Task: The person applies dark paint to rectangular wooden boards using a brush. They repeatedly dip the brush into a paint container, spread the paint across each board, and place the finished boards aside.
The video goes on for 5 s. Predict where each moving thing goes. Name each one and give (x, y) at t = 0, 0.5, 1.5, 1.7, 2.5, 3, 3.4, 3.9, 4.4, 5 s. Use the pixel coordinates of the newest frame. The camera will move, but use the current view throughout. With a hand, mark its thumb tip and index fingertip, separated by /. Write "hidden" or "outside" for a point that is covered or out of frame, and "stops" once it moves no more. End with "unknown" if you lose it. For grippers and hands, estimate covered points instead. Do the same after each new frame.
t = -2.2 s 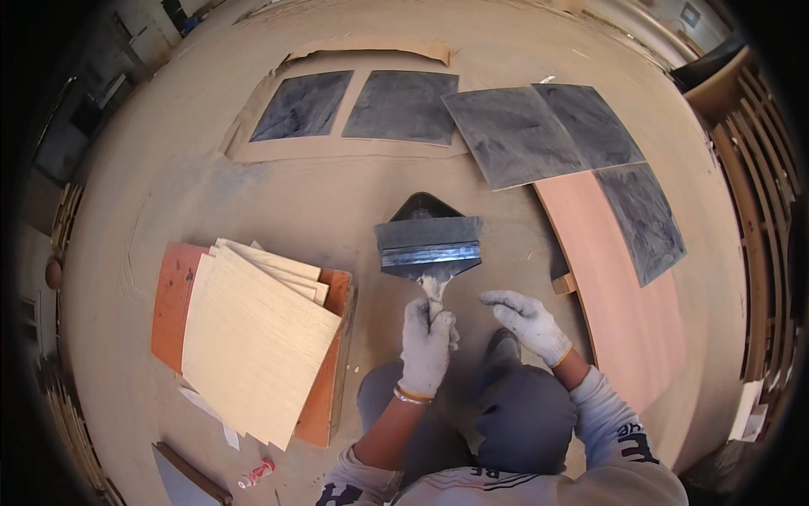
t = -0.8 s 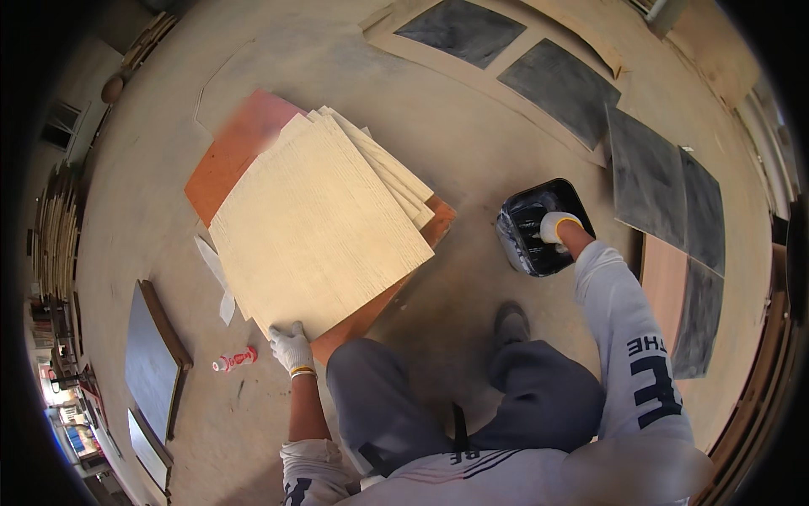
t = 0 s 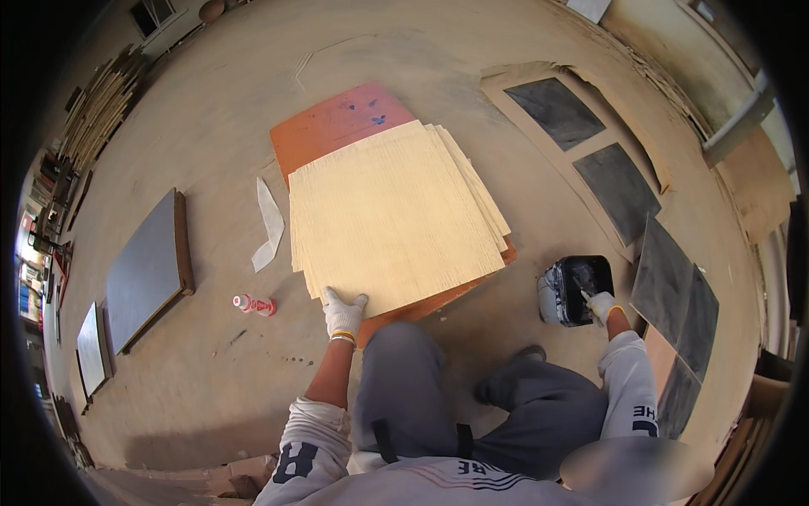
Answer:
wide paint brush with wooden handle: (583, 283) (595, 293) (558, 198) (431, 221) (423, 210) (434, 203) (425, 146) (431, 142) (475, 251) (383, 148)
thin rectangular wooden board: (389, 220) (395, 220) (400, 224) (406, 217) (399, 217) (399, 220) (404, 221) (404, 221) (400, 225) (410, 219)
left hand: (364, 298)/(323, 287) (372, 296)/(332, 281) (332, 259)/(316, 249) (341, 254)/(324, 242) (337, 265)/(321, 254) (335, 265)/(319, 252) (335, 264)/(321, 252) (335, 265)/(320, 254) (333, 263)/(318, 252) (343, 258)/(327, 245)
right hand: (584, 303)/(585, 310) (597, 302)/(593, 304) (567, 233)/(561, 222) (457, 242)/(449, 218) (448, 225)/(439, 211) (455, 218)/(450, 205) (442, 153)/(440, 148) (449, 150)/(446, 141) (493, 278)/(491, 256) (393, 158)/(394, 157)

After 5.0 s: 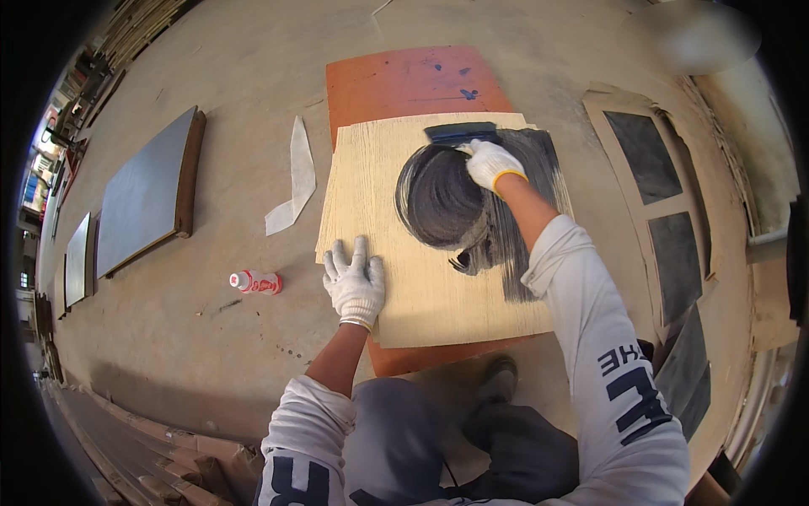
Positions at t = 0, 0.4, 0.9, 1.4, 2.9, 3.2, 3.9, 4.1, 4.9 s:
wide paint brush with wooden handle: (461, 137) (492, 134) (474, 137) (407, 139) (511, 140) (510, 146) (408, 217) (396, 184) (397, 191)
thin rectangular wooden board: (468, 233) (463, 231) (457, 231) (450, 223) hidden (456, 229) (458, 226) (451, 228) (451, 228)
right hand: (472, 154)/(471, 151) (496, 150)/(499, 148) (483, 153)/(485, 151) (413, 155)/(418, 152) (528, 160)/(527, 147) (522, 166)/(522, 155) (454, 231)/(430, 214) (447, 172)/(419, 169) (435, 179)/(418, 172)

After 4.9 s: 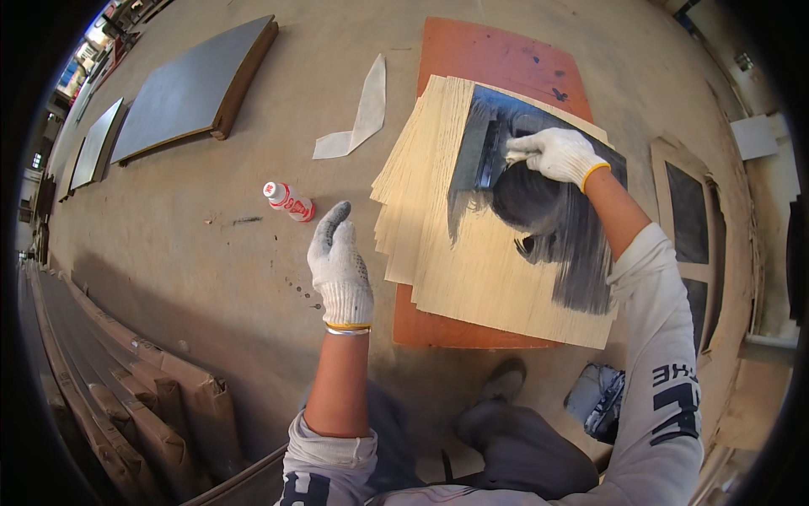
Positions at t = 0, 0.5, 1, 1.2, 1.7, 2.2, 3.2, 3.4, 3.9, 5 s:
wide paint brush with wooden handle: (489, 156) (489, 217) (473, 275) (465, 283) (495, 271) (514, 255) (494, 295) (506, 295) (515, 292) (587, 319)
left hand: (346, 224)/(343, 204) (343, 219)/(341, 199) (352, 218)/(350, 199) (358, 217)/(355, 198) (365, 214)/(364, 195) (357, 221)/(355, 202) (390, 226)/(390, 211) (408, 237)/(406, 220) (405, 239)/(403, 225) (388, 226)/(381, 212)
right hand: (533, 159)/(516, 146) (527, 237)/(513, 218) (515, 287)/(498, 270) (514, 298)/(497, 279) (536, 297)/(519, 273) (575, 230)/(571, 230) (503, 241)/(501, 233) (515, 240)/(514, 232) (528, 240)/(525, 232) (607, 277)/(603, 270)

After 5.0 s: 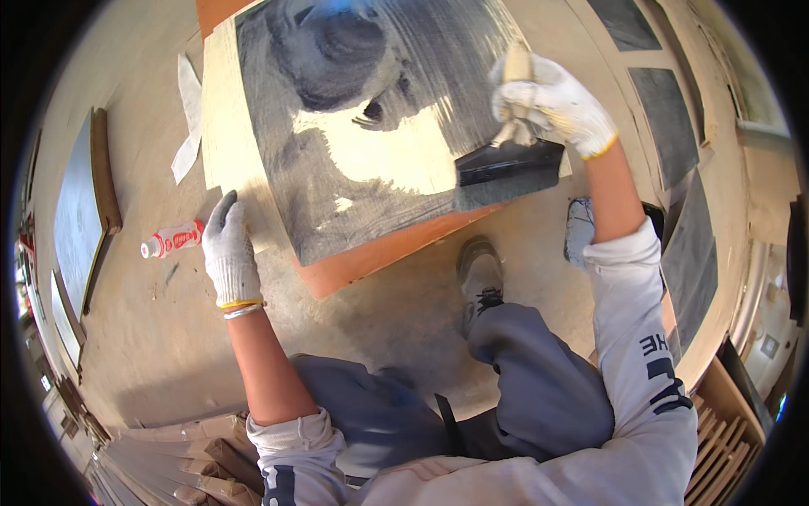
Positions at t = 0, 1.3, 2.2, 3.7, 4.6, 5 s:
wide paint brush with wooden handle: (509, 162) (507, 141) (520, 152) (534, 113) (502, 87) (471, 11)
left hand: (232, 204)/(229, 192) (508, 89)/(502, 85) (523, 94)/(517, 91) (498, 92)/(501, 86) (449, 85)/(474, 68) (427, 6)/outside
right hand: (503, 91)/(496, 86) (589, 238)/(585, 223) (562, 244)/(563, 228) (529, 258)/(527, 244) (526, 257)/(524, 243) (523, 263)/(521, 249)

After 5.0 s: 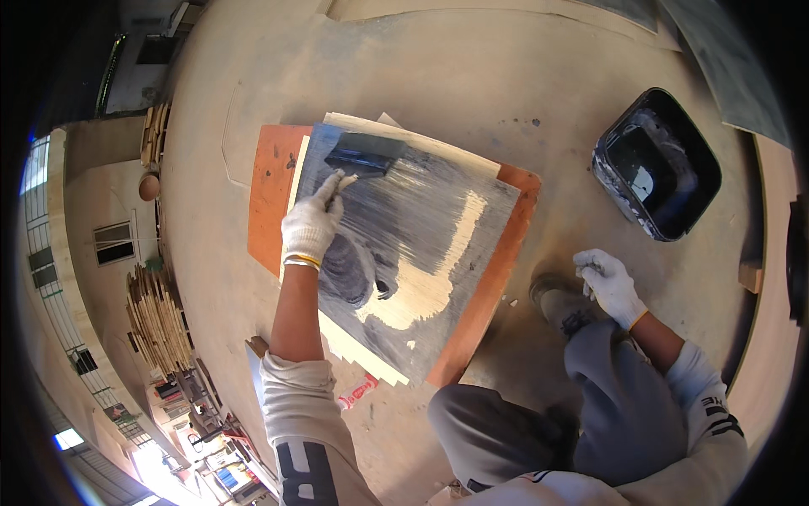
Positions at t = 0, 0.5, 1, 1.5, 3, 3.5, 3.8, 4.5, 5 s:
wide paint brush with wooden handle: (359, 161) (350, 161) (364, 165) (368, 171) (387, 196) (442, 244) (459, 277) (464, 281) (471, 289)
left hand: (338, 198)/(338, 172) (326, 196)/(330, 171) (328, 198)/(337, 170) (342, 209)/(348, 179) (369, 239)/(365, 214) (468, 311)/(452, 269) (483, 327)/(469, 297) (497, 366)/(497, 339) (523, 362)/(523, 345)
right hand: (585, 272)/(576, 261) (579, 273)/(570, 262) (579, 272)/(570, 261) (579, 271)/(570, 260) (567, 271)/(557, 262) (558, 278)/(549, 270) (523, 320)/(503, 297) (506, 306)/(503, 293) (518, 316)/(515, 305)

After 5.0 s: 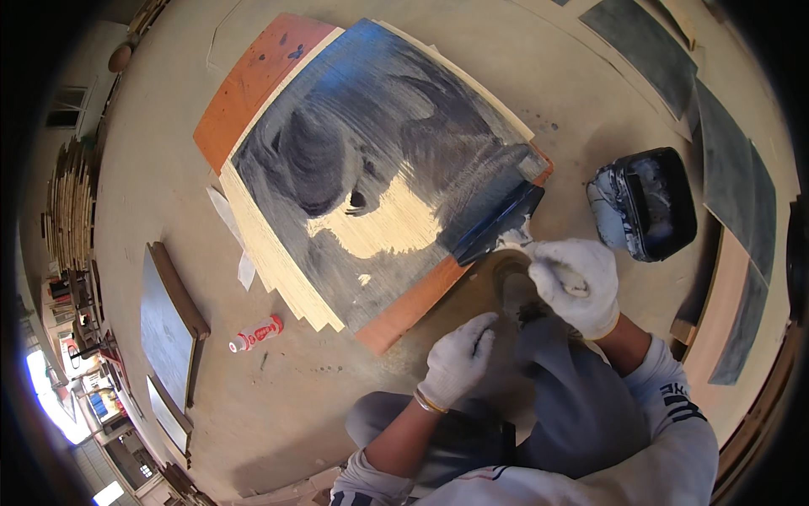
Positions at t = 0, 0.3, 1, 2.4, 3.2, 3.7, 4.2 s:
wide paint brush with wooden handle: (497, 223) (489, 191) (428, 254) (407, 263) (382, 243) (313, 204) (357, 253)
left hand: (491, 333)/(493, 316) (498, 344)/(498, 326) (489, 344)/(485, 327) (476, 345)/(469, 330) (489, 340)/(483, 330) (483, 330)/(475, 320) (472, 332)/(463, 325)
right hand: (537, 267)/(544, 251) (526, 232)/(532, 213) (478, 297)/(474, 281) (466, 294)/(463, 284) (440, 274)/(430, 258) (351, 209)/(349, 203) (403, 243)/(398, 235)

